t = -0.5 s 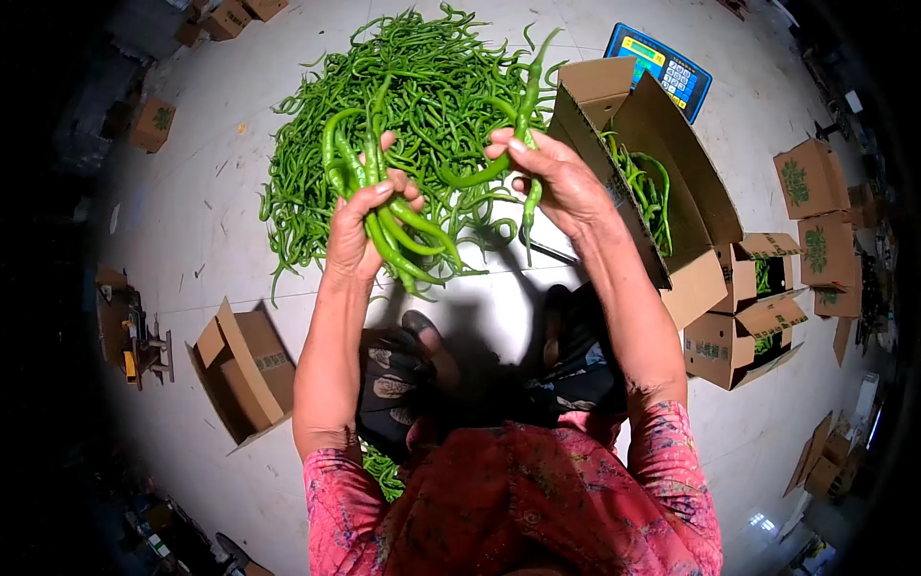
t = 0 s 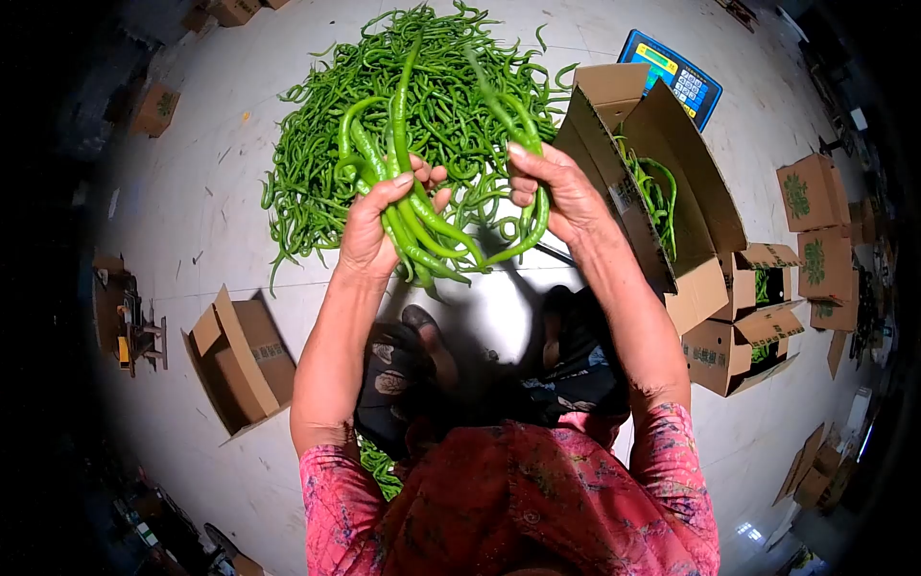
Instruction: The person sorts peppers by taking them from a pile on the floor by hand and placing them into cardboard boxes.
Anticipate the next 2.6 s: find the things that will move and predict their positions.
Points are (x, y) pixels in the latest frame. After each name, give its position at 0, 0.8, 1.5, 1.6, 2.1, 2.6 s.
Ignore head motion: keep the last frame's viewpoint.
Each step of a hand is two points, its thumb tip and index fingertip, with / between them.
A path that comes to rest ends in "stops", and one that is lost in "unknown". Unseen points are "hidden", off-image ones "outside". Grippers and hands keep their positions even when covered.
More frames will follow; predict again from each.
bunch of green peppers: (394, 197) (403, 196) (389, 198) (393, 200) (410, 198) (427, 201)
bunch of green peppers: (532, 158) (555, 141) (530, 154) (502, 167) (476, 171) (467, 170)
left hand: (405, 178)/(416, 162) (396, 162)/(420, 159) (366, 158)/(401, 143) (377, 159)/(407, 145) (403, 154)/(422, 145) (430, 159)/(444, 145)
right hand: (514, 150)/(513, 148) (540, 139)/(529, 122) (512, 161)/(515, 161) (478, 193)/(486, 179) (457, 208)/(456, 183) (446, 199)/(447, 184)

